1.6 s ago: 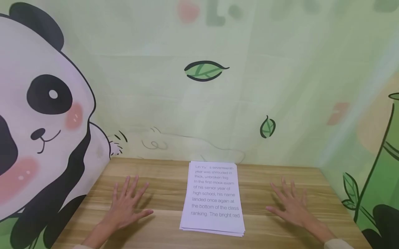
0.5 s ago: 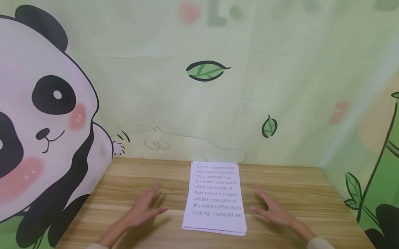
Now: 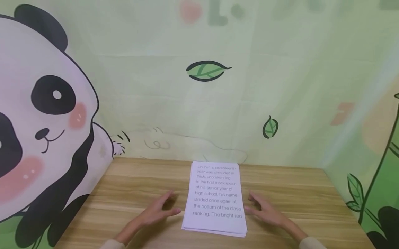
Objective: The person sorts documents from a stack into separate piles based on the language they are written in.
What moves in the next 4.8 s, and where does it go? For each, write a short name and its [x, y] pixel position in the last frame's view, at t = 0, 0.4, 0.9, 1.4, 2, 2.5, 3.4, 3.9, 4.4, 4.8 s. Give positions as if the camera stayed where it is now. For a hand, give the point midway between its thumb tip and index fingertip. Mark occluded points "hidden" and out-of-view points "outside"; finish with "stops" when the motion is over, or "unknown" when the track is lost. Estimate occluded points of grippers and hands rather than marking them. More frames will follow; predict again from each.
white sheet with English text: [216, 196] [216, 196] [215, 195] [218, 196] [218, 196] [217, 196] [213, 194] [205, 186] [188, 184] [173, 184]
left hand: [177, 192] [186, 195] [192, 195] [193, 197] [192, 195] [190, 193] [186, 196] [176, 192] [161, 191] [148, 190]
right hand: [241, 193] [236, 196] [236, 197] [236, 197] [236, 197] [236, 196] [235, 201] [228, 198] [211, 193] [197, 191]

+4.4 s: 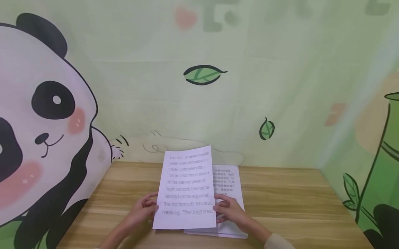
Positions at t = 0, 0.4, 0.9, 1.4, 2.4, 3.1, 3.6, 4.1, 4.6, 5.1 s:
white sheet with English text: [186, 187] [171, 187] [161, 196] stops
white sheet with Chinese text: [224, 192] [224, 192] [224, 192] [224, 192] [224, 192] [224, 192] [218, 199] stops
left hand: [160, 194] [147, 193] [138, 198] [134, 197] [157, 196] [188, 202] [189, 202] [190, 200] [192, 200] [191, 203]
right hand: [210, 195] [196, 193] [184, 197] [180, 196] [212, 196] [240, 199] [238, 199] [239, 200] [239, 201] [238, 204]

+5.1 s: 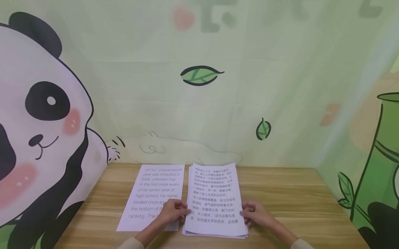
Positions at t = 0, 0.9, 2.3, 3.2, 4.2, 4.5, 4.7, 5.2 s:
white sheet with Chinese text: [215, 199] [213, 199] [221, 196] [246, 197] [274, 205] [278, 204] stops
left hand: [189, 203] [186, 203] [194, 204] [217, 203] [243, 204] [247, 202] stops
right hand: [235, 204] [235, 202] [243, 201] [268, 202] [294, 209] [298, 209] [299, 208] [303, 206]

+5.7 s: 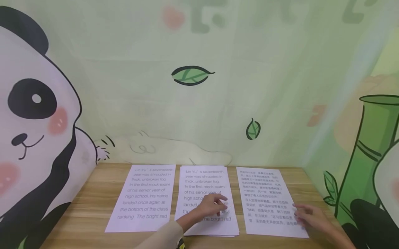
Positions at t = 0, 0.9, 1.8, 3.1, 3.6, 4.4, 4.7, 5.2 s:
white sheet with English text: [205, 199] [205, 199] [206, 198] [209, 199] [210, 200] [206, 194] [203, 191] [193, 192]
left hand: [223, 197] [175, 201] [180, 204] [183, 204] [182, 205] [177, 197] [174, 196] [164, 196]
right hand: [285, 202] [240, 200] [230, 203] [230, 201] [230, 203] [229, 200] [226, 199] [216, 198]

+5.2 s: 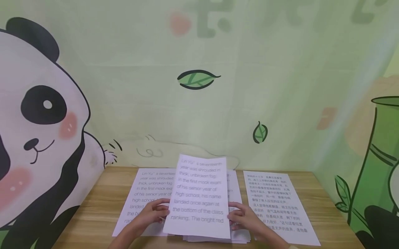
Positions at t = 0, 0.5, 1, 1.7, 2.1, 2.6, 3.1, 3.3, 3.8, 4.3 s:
white sheet with English text: [199, 196] [187, 196] [176, 195] [158, 197] [153, 202] stops
left hand: [171, 199] [159, 200] [149, 200] [131, 200] [128, 202] [126, 202] [131, 200] [145, 201] [175, 208] [186, 209]
right hand: [223, 203] [211, 202] [200, 201] [183, 200] [178, 202] [176, 200] [186, 200] [195, 199] [222, 201] [235, 202]

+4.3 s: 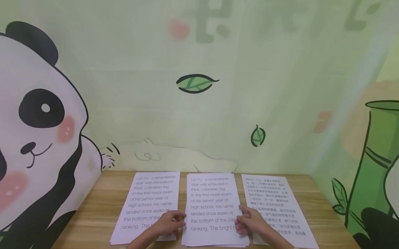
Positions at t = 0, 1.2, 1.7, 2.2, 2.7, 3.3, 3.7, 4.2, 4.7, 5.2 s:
white sheet with English text: [213, 207] [213, 211] [214, 211] [213, 210] [211, 208] [202, 207] [195, 205] [181, 200] [162, 198] [150, 201]
left hand: [185, 213] [185, 211] [188, 210] [186, 213] [184, 212] [175, 209] [168, 207] [155, 204] [138, 203] [126, 205]
right hand: [234, 205] [236, 209] [235, 209] [235, 210] [234, 209] [227, 208] [220, 206] [207, 203] [188, 200] [175, 201]

